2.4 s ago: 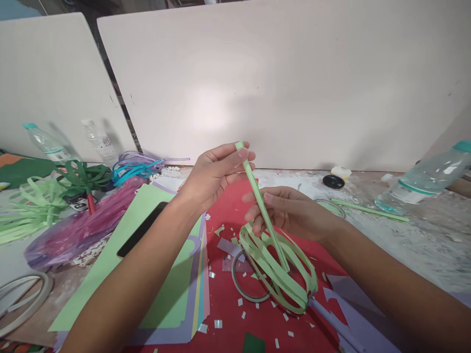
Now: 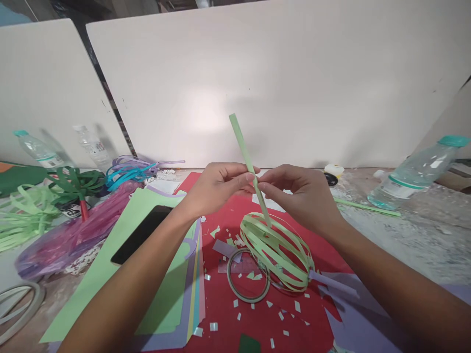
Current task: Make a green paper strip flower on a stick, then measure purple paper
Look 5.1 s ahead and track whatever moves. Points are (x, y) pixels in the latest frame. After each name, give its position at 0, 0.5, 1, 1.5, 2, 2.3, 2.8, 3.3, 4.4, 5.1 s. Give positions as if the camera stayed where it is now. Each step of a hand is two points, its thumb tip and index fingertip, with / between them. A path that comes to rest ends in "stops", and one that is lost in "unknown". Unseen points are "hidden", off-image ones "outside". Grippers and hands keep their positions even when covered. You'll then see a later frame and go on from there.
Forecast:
rolled green paper stick: (251, 171) (244, 160) (254, 166) (266, 177) (260, 178) (253, 173) (264, 158) (260, 175) (254, 158) (254, 167)
left hand: (259, 175)/(267, 175) (262, 177)/(264, 169) (265, 184)/(272, 178) (269, 183)/(282, 178) (267, 173)/(279, 174) (256, 164)/(267, 162) (265, 173)/(275, 166) (269, 178)/(276, 175) (262, 169)/(266, 160) (263, 173)/(269, 168)
right hand: (260, 184)/(261, 186) (265, 187)/(254, 182) (268, 186)/(267, 187) (268, 189)/(274, 195) (269, 196)/(271, 199) (269, 197)/(269, 202) (264, 186)/(264, 189) (264, 187)/(268, 196) (264, 189)/(266, 197) (266, 188)/(270, 193)

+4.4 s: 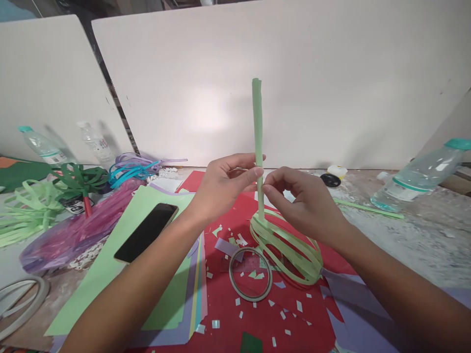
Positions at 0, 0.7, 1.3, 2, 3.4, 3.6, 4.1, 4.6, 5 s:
rolled green paper stick: (259, 157) (258, 167) (251, 153) (341, 151) (287, 180) (282, 186) (296, 186) (313, 197) (334, 195)
green paper strip flower with purple tube: (287, 248) (287, 248) (287, 248) (327, 220) (255, 171) (250, 177) (240, 183) (224, 198) (228, 203)
left hand: (267, 168)/(270, 160) (267, 172)/(274, 168) (255, 172)/(262, 165) (303, 228)/(312, 217) (261, 191)/(270, 192) (262, 196)/(265, 196) (237, 167)/(237, 172) (245, 179)/(240, 175) (256, 192)/(249, 188)
right hand: (268, 188)/(270, 196) (270, 187)/(274, 193) (281, 168)/(279, 168) (325, 147)/(323, 156) (261, 186)/(269, 185) (254, 187)/(266, 189) (267, 172)/(271, 177) (283, 197)/(286, 213) (288, 192)/(293, 194)

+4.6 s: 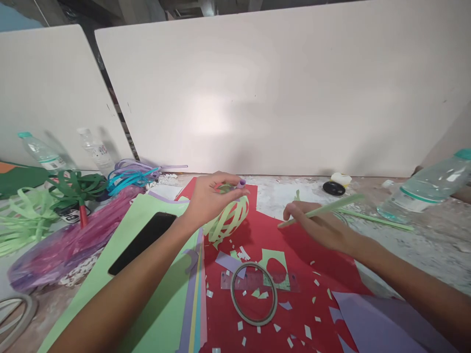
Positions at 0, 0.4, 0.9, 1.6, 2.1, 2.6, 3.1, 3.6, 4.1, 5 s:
rolled green paper stick: (321, 210) (351, 217) (351, 224) (339, 144) (257, 157) (256, 163) (247, 178) (239, 183) (247, 180) (280, 198)
green paper strip flower with purple tube: (227, 214) (232, 219) (231, 222) (233, 222) (222, 215) (220, 212) (223, 212) (217, 218) (216, 219) (238, 219)
left hand: (249, 191)/(244, 186) (261, 205)/(253, 201) (259, 210)/(254, 208) (260, 209)/(258, 208) (246, 190)/(248, 186) (243, 191)/(244, 188) (245, 191)/(246, 194) (243, 190)/(244, 187) (234, 178)/(234, 173) (221, 229)/(227, 226)
right hand: (289, 209)/(292, 226) (297, 210)/(303, 213) (301, 217)/(303, 224) (279, 182)/(276, 182) (247, 160)/(251, 170) (253, 157)/(255, 168) (250, 176)/(249, 179) (246, 178)/(247, 181) (255, 168)/(256, 173) (300, 190)/(297, 190)

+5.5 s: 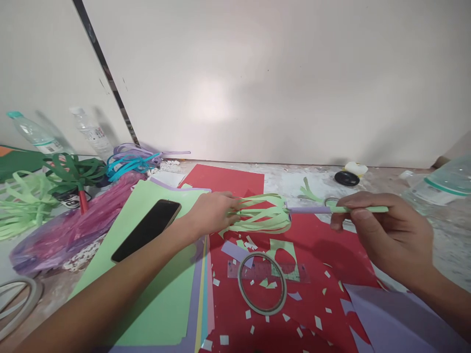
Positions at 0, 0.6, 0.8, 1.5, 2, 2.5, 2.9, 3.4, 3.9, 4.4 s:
rolled green paper stick: (316, 210) (325, 221) (322, 227) (281, 198) (284, 177) (283, 181) (289, 171) (266, 166) (269, 167) (272, 164)
green paper strip flower with purple tube: (259, 214) (255, 213) (253, 215) (241, 191) (258, 159) (259, 162) (275, 143) (257, 112) (263, 114) (273, 113)
left hand: (241, 215)/(239, 213) (240, 207)/(241, 205) (239, 211)/(242, 210) (234, 181)/(236, 183) (231, 160)/(242, 156) (224, 165)/(232, 166) (251, 157)/(258, 156) (272, 152)/(273, 162) (280, 167)/(276, 167) (281, 169)/(278, 173)
right hand: (351, 211)/(347, 208) (357, 235)/(355, 229) (356, 242)/(349, 238) (293, 205)/(287, 206) (300, 194)/(297, 189) (298, 196)/(294, 192) (300, 184)/(293, 186) (276, 185)/(271, 192) (272, 188)/(271, 198) (275, 194)/(266, 200)

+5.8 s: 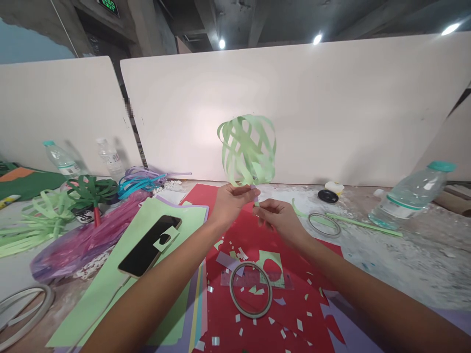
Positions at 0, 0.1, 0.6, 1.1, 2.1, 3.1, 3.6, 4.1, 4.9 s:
left hand: (261, 191)/(256, 193) (261, 190)/(256, 193) (259, 187)/(261, 184) (256, 189)/(258, 184) (263, 196)/(255, 197) (265, 195)/(260, 201) (265, 194)/(259, 193) stops

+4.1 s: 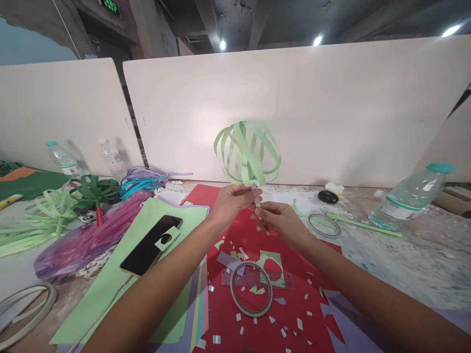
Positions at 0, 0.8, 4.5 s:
left hand: (261, 193)/(261, 193) (264, 194)/(257, 192) (165, 236)/(169, 215)
right hand: (255, 210)/(254, 215) (254, 210)/(253, 212) (277, 231)/(273, 236)

